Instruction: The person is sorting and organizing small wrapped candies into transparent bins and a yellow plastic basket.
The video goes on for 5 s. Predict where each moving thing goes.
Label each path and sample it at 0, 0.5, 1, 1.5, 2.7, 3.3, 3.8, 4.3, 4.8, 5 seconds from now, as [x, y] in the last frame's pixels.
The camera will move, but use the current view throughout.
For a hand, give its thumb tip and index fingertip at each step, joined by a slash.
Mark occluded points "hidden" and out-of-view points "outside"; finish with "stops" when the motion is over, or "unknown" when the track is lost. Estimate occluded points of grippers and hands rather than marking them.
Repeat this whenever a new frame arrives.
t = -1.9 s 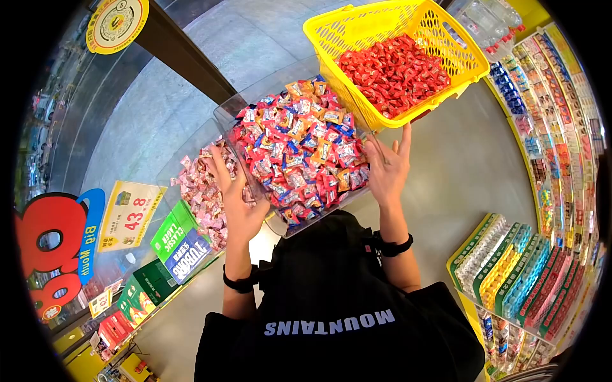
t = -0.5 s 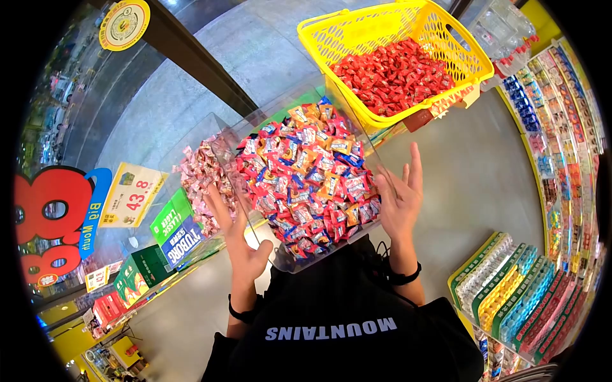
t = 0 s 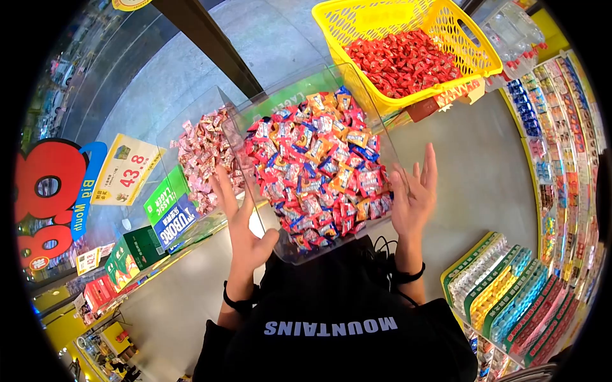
clear plastic bin of multicolored candies: [314, 168] [320, 180] [323, 182] [319, 179] [319, 181] [325, 165] [234, 218] [230, 193] [229, 183] [232, 176]
left hand: [273, 226]/[253, 175] [282, 233]/[256, 188] [276, 232]/[259, 186] [272, 231]/[253, 183] [285, 250]/[252, 199] [290, 236]/[252, 190] [213, 269]/[193, 237] [206, 228]/[195, 204] [200, 212]/[192, 190] [199, 209]/[191, 190]
right hand: [393, 174]/[395, 163] [393, 175]/[394, 164] [395, 176]/[399, 166] [393, 176]/[398, 165] [404, 176]/[404, 160] [390, 166]/[391, 152] [275, 202]/[277, 196] [266, 189]/[268, 182] [275, 195]/[265, 182] [287, 204]/[272, 195]

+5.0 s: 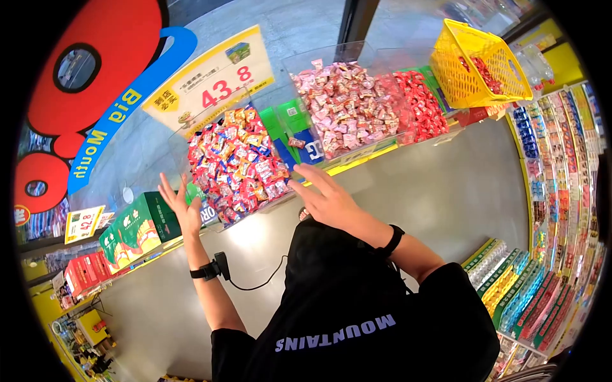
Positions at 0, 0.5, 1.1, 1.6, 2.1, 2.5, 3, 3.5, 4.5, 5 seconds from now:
red wrapped candy: hidden hidden hidden hidden hidden hidden hidden [498, 73] [493, 89] hidden
left hand: [194, 199]/[185, 175] [371, 152]/[380, 118] [437, 132]/[436, 126] [471, 109]/[465, 78] [491, 107]/[490, 88] [460, 89]/[463, 74] [450, 83]/[453, 71] [497, 83]/[498, 70] [493, 96]/[489, 85] [483, 94]/[483, 83]
right hand: [309, 194]/[292, 181] [428, 161]/[430, 146] [496, 120]/[502, 108] [499, 97]/[500, 98] [523, 101]/[518, 84] [474, 87]/[465, 77] [458, 85]/[453, 80] [505, 81]/[500, 75] [500, 91]/[500, 84] [495, 90]/[495, 85]

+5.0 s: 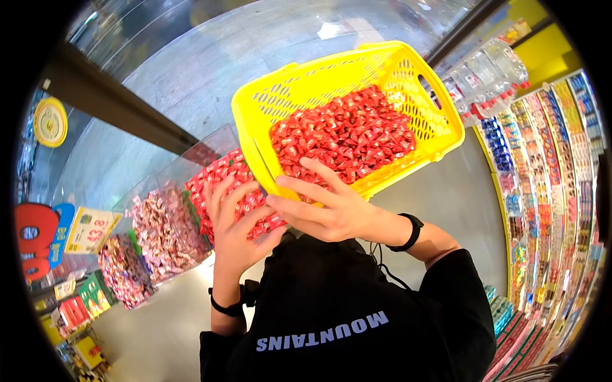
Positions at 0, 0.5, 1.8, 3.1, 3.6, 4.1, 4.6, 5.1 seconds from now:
left hand: [277, 226]/[270, 211] [249, 207]/[240, 197] [326, 170]/[318, 149] [266, 223]/[259, 215] [242, 212]/[233, 209] [330, 181]/[318, 160] [330, 186]/[319, 168] [323, 181]/[314, 169]
right hand: [296, 217]/[290, 213] [343, 192]/[338, 179] [338, 163]/[327, 149] [296, 221]/[290, 211] [327, 206]/[328, 197] [401, 176]/[401, 162] [356, 146]/[339, 131] [322, 155]/[312, 148]

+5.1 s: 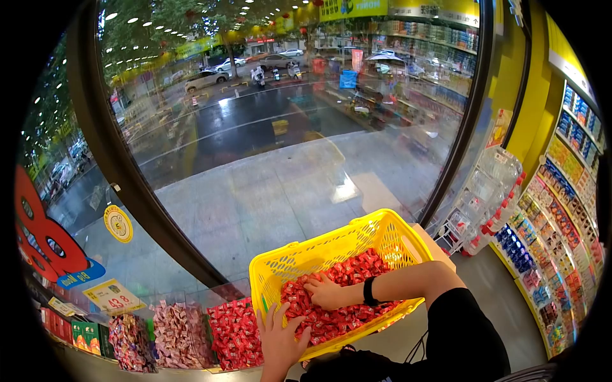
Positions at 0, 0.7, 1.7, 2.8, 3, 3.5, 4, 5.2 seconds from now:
left hand: [308, 329]/[302, 320] [310, 326]/[300, 316] [349, 329]/[346, 319] [291, 356]/[286, 346] [280, 354]/[275, 343] [251, 338]/[246, 325] [343, 285]/[340, 264] [348, 293]/[342, 286]
right hand: [323, 307]/[315, 301] [319, 313]/[315, 304] [360, 325]/[361, 319] [302, 355]/[294, 342] [293, 354]/[283, 340] [306, 338]/[300, 325] [354, 296]/[346, 279] [349, 284]/[342, 277]

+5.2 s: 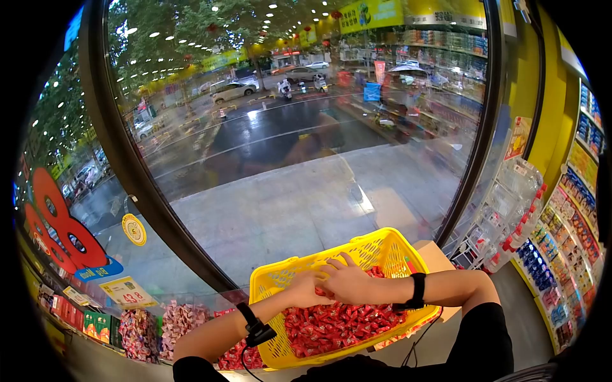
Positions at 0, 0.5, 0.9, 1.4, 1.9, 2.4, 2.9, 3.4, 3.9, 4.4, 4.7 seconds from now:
handful of red wrapped candies: [323, 290] [307, 321] [282, 335] [251, 345] hidden hidden hidden hidden hidden hidden hidden
handful of red wrapped candies: hidden hidden hidden hidden hidden hidden [334, 308] [332, 316] [329, 321] [321, 305] [307, 328]
left hand: [332, 305]/[329, 297] [304, 336]/[300, 325] [287, 352]/[280, 342] [252, 352]/[242, 344] [234, 349]/[225, 342] [252, 341]/[247, 330] [326, 324]/[322, 314] [325, 338]/[325, 328] [316, 332]/[316, 325] [307, 314]/[305, 314] [297, 337]/[294, 337]
right hand: [334, 296]/[328, 289] [313, 337]/[311, 320] [290, 352]/[290, 340] [263, 351]/[263, 341] [255, 349]/[243, 334] [297, 336]/[290, 324] [347, 326]/[342, 315] [342, 336]/[337, 328] [335, 339]/[336, 332] [325, 317]/[324, 308] [313, 336]/[312, 327]

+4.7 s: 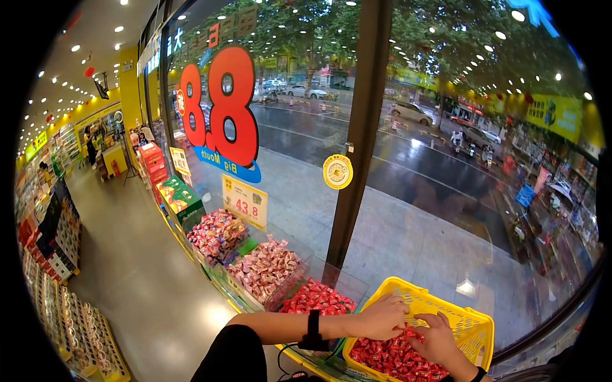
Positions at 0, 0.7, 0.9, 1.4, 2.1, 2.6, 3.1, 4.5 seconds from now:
handful of red wrapped candies: [409, 332] [373, 319] [348, 302] hidden hidden hidden hidden hidden
handful of red wrapped candies: hidden hidden hidden hidden [402, 339] [411, 337] [422, 322] [330, 301]
left hand: [398, 334]/[393, 333] [370, 336]/[372, 323] [353, 309]/[352, 301] [362, 316]/[370, 304] [381, 347]/[385, 341] [399, 349]/[397, 343] [412, 328]/[410, 318] [333, 309]/[332, 302]
right hand: [407, 341]/[412, 334] [381, 332]/[381, 326] [382, 330]/[384, 321] [404, 350]/[405, 340] [398, 361]/[399, 348] [405, 348]/[412, 345] [422, 328]/[421, 321] [395, 358]/[399, 348]

